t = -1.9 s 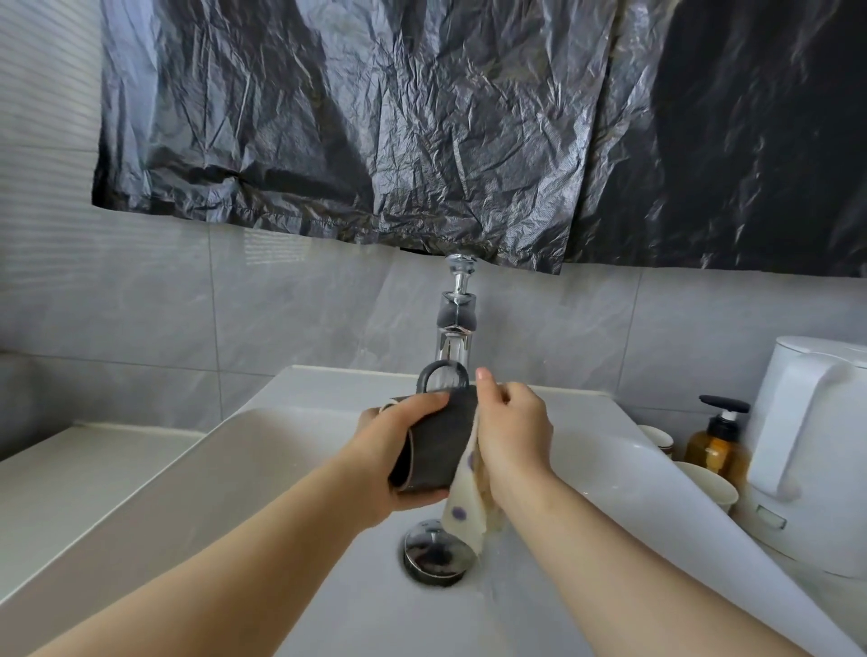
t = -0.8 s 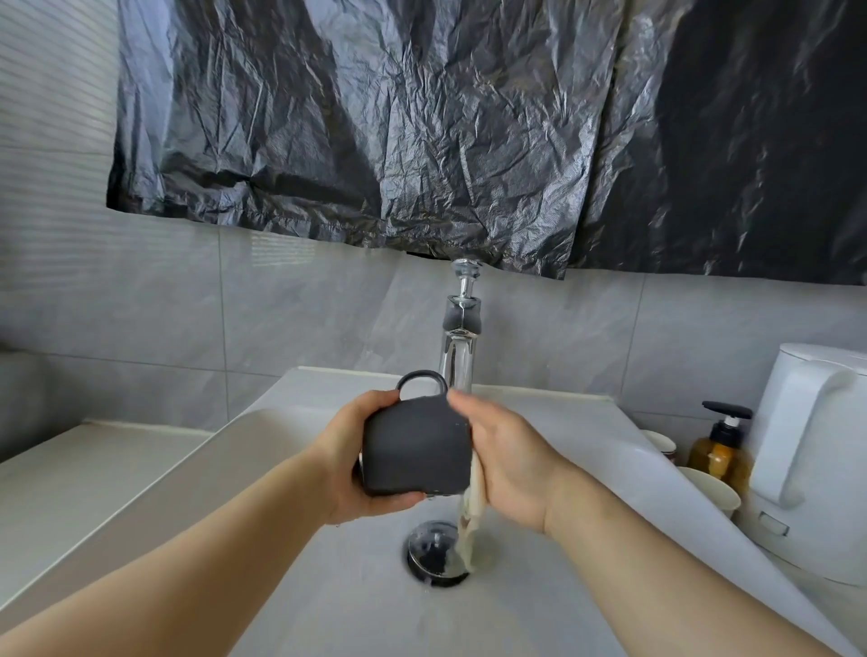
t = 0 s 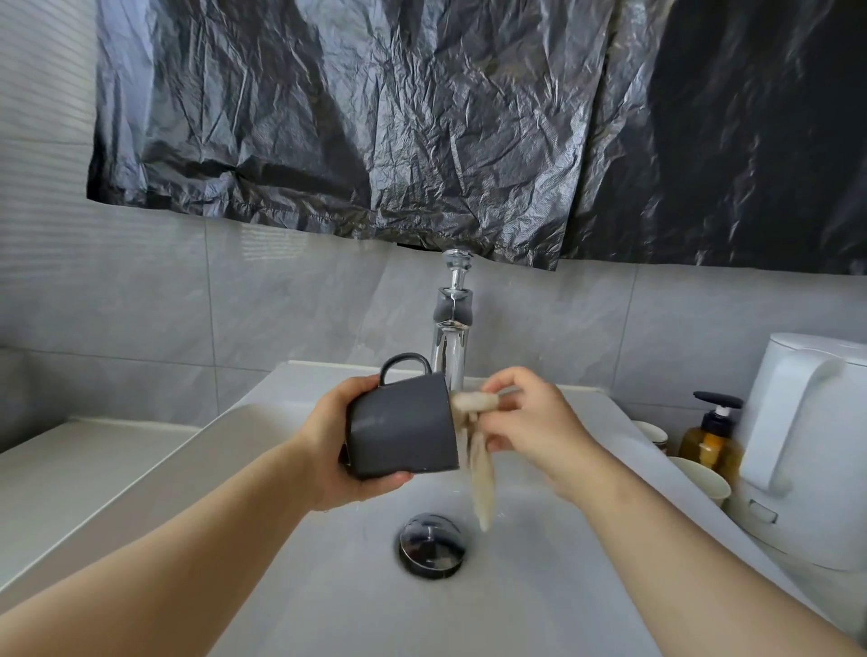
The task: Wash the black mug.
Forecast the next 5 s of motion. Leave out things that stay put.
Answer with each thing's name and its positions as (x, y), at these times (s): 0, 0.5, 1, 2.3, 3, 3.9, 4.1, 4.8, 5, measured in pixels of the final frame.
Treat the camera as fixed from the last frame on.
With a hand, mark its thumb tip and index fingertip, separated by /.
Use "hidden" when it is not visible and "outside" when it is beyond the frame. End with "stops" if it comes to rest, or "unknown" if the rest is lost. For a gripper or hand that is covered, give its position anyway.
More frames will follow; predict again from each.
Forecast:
black mug: (402, 427) (419, 437) (408, 428) (425, 421) (435, 424) (440, 423) (449, 434) (429, 463) (423, 456)
cream cloth with purple dots: (475, 440) hidden hidden hidden (485, 457) hidden hidden hidden hidden
left hand: (394, 383)/(397, 418) (413, 386)/(422, 419) (402, 383)/(409, 413) (420, 367)/(423, 395) (426, 377)/(437, 377) (416, 361)/(424, 363) (438, 378)/(447, 385) (425, 406)/(424, 445) (422, 407)/(418, 429)
right hand: (477, 425)/(475, 395) (407, 505)/(383, 437) (402, 492)/(379, 438) (409, 455)/(399, 439) (421, 400)/(408, 393) (446, 368)/(415, 386) (449, 378)/(427, 397) (422, 414)/(422, 427) (420, 400)/(414, 422)

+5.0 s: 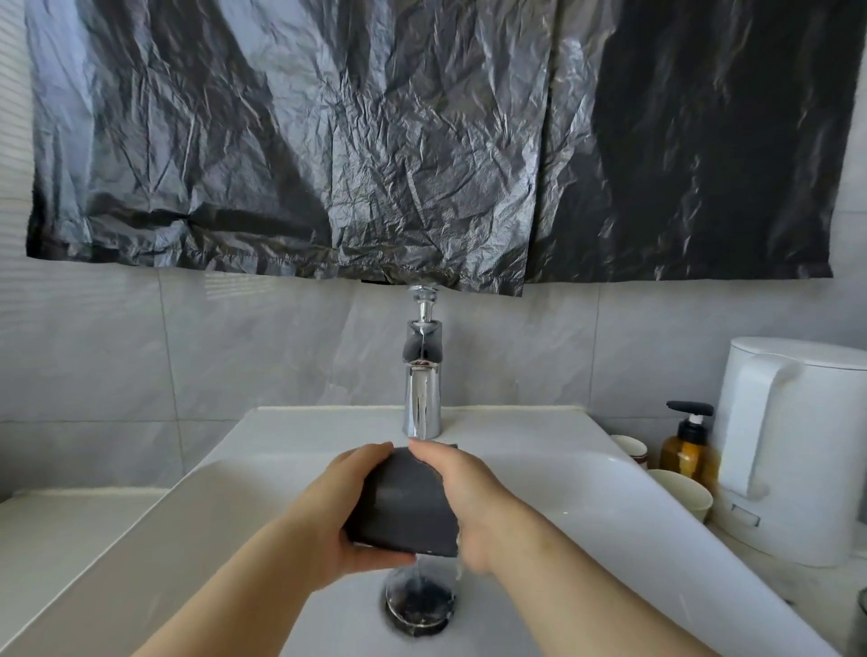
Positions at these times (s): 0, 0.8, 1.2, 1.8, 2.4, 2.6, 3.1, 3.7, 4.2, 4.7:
black mug: (404, 503) (424, 494) (426, 486) (420, 478) (406, 482) (409, 480) (404, 474) (435, 497) (437, 478) (421, 486)
cream cloth with purple dots: hidden hidden (476, 501) (480, 537) (470, 507) (472, 513) (478, 527) (508, 513) (520, 506) (514, 502)
left hand: (399, 450)/(396, 472) (400, 431)/(411, 447) (398, 416)/(406, 421) (393, 420)/(406, 439) (385, 425)/(394, 446) (381, 433)/(399, 467) (385, 480)/(426, 511) (472, 495)/(437, 462) (456, 517)/(422, 441) (463, 468)/(413, 475)
right hand: (396, 444)/(392, 465) (393, 497)/(380, 485) (413, 448)/(388, 453) (398, 508)/(374, 487) (401, 464)/(396, 454) (411, 407)/(408, 450) (456, 480)/(444, 488) (490, 469)/(478, 478) (502, 452)/(508, 460) (495, 450)/(506, 467)

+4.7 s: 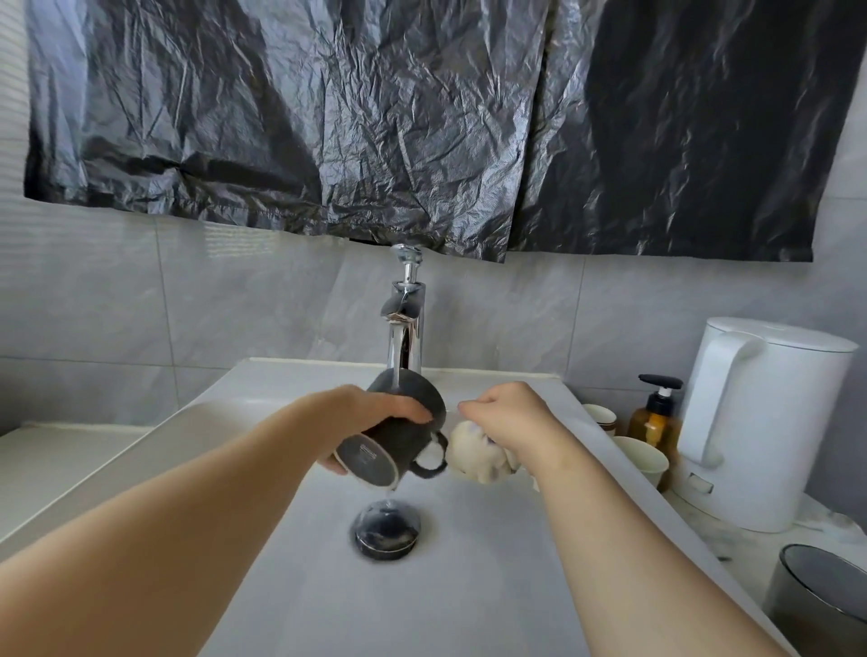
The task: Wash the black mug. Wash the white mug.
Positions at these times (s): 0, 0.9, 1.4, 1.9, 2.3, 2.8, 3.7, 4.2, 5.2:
black mug: (392, 431) (366, 430) (322, 421) (267, 368) (277, 359) (287, 350) stops
cream cloth with purple dots: (478, 452) (473, 463) (450, 490) (381, 482) (383, 452) (387, 454) (442, 477) (636, 587) outside
left hand: (432, 418)/(388, 424) (364, 472)/(380, 378) (312, 466)/(334, 373) (303, 370)/(257, 339) (310, 358)/(257, 333) (323, 354)/(255, 340) (315, 405)/(299, 390) (496, 473)/(498, 477) outside
right hand: (465, 405)/(473, 421) (455, 410)/(463, 431) (430, 442)/(423, 455) (373, 432)/(371, 452) (383, 414)/(382, 427) (387, 417)/(394, 428) (413, 404)/(429, 446) (584, 516)/(613, 531) outside

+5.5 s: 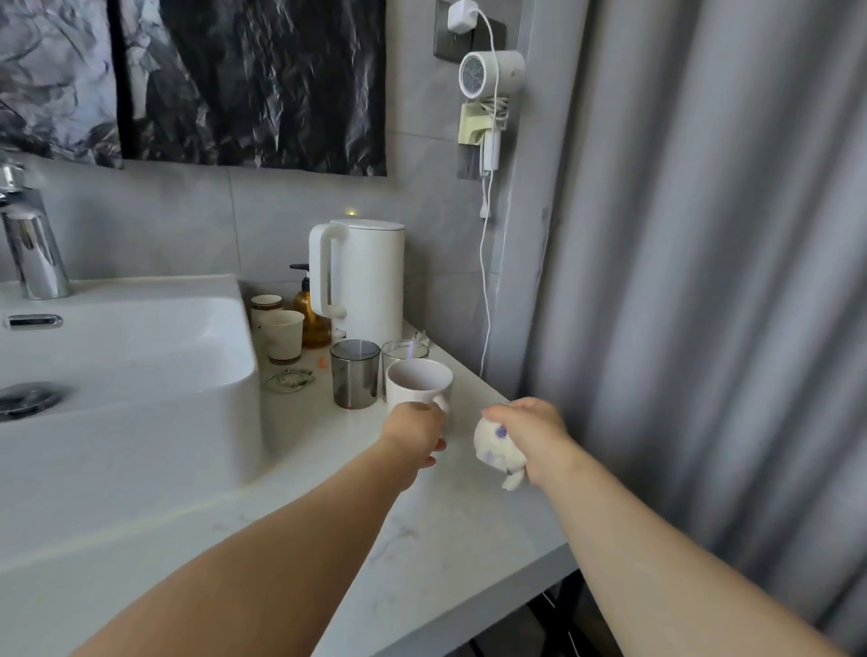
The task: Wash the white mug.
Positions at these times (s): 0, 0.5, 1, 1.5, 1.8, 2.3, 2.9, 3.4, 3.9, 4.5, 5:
white mug: (419, 393) (407, 398) (372, 330) (141, 247) outside outside outside outside outside (5, 297) (24, 303)
cream cloth with purple dots: (499, 447) (483, 441) (421, 373) (223, 285) (89, 313) (52, 340) (93, 329) (97, 321) (90, 316) (85, 308) (87, 309)
left hand: (438, 414)/(447, 415) (397, 400)/(413, 413) (343, 316)/(358, 332) (110, 237)/(94, 251) outside outside outside outside outside outside (16, 280)/(17, 304)
right hand: (481, 413)/(489, 414) (466, 410)/(472, 411) (403, 337)/(410, 340) (199, 239)/(208, 247) (59, 270)/(73, 281) (32, 309)/(39, 317) (90, 297)/(89, 305) (101, 289)/(98, 298) (100, 288)/(92, 295) (103, 283)/(88, 289) (103, 282)/(88, 288)

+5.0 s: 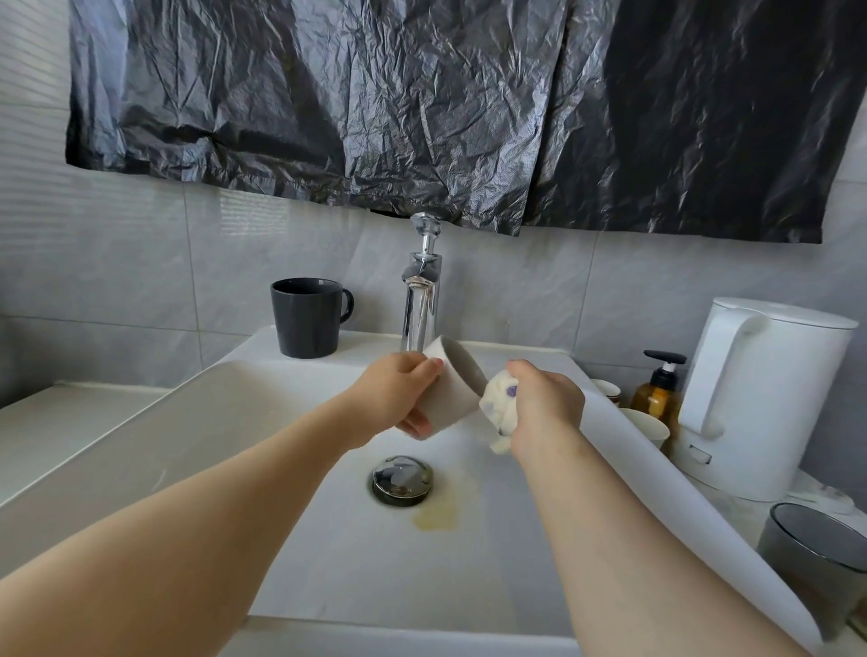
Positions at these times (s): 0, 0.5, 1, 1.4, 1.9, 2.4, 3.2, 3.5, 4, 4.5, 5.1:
white mug: (444, 387) (424, 385) (421, 376) (412, 399) (405, 383) (398, 381) (417, 385) (400, 384) (398, 386) (405, 394) (405, 388)
cream cloth with purple dots: (500, 406) (500, 405) (502, 408) (491, 412) (451, 346) (444, 419) (460, 376) (442, 365) (410, 347) (414, 338) (421, 331)
left hand: (435, 357)/(435, 386) (426, 383)/(402, 403) (416, 395)/(398, 406) (390, 349)/(390, 375) (375, 346)/(375, 363) (387, 339)/(379, 366) (377, 356)/(385, 391) (362, 348)/(375, 374) (359, 345)/(371, 367) (377, 354)/(389, 367) (377, 350)/(389, 366)
right hand: (512, 372)/(512, 386) (510, 366)/(508, 379) (514, 371)/(513, 384) (497, 373)/(499, 387) (456, 327)/(448, 328) (410, 373)/(424, 377) (456, 330)/(480, 314) (418, 329)/(406, 322) (421, 342)/(389, 324) (419, 334)/(410, 313) (431, 322)/(424, 310)

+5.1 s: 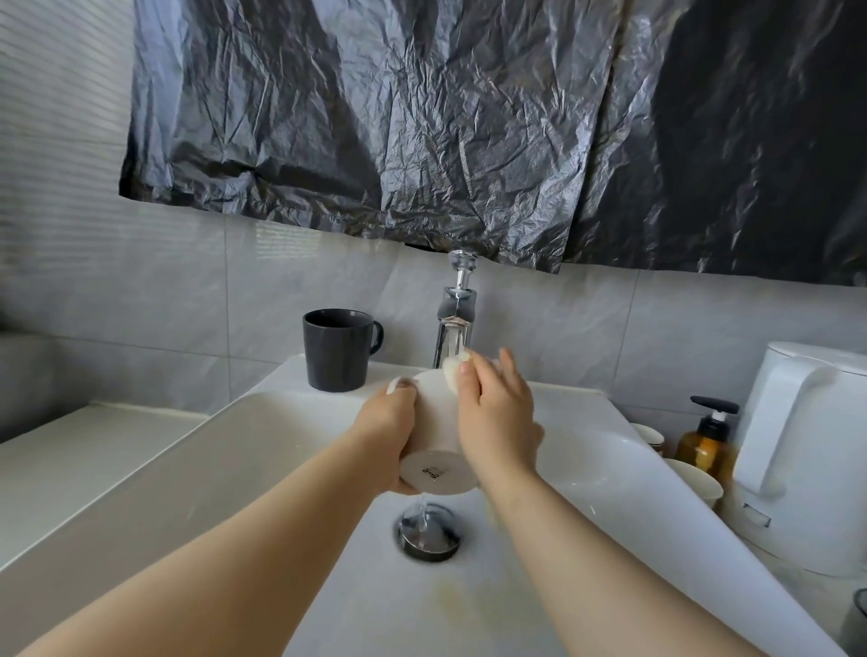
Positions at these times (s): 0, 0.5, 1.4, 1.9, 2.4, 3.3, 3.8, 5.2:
white mug: (435, 431) (424, 418) (441, 418) (428, 419) (432, 422) (444, 430) (434, 431) (422, 411)
cream cloth with purple dots: (454, 371) (440, 385) (454, 410) (453, 408) (450, 410) (490, 412) (465, 428) (455, 397)
left hand: (408, 389)/(419, 405) (399, 383)/(411, 386) (419, 385)/(440, 376) (409, 381)/(421, 371) (411, 384)/(423, 378) (407, 391)/(428, 385) (405, 388)/(424, 381) (431, 364)/(393, 386)
right hand: (466, 363)/(457, 349) (452, 373)/(432, 356) (451, 378)/(469, 364) (454, 382)/(471, 378) (427, 399)/(445, 361) (476, 387)/(487, 379) (442, 402)/(467, 381) (426, 368)/(451, 355)

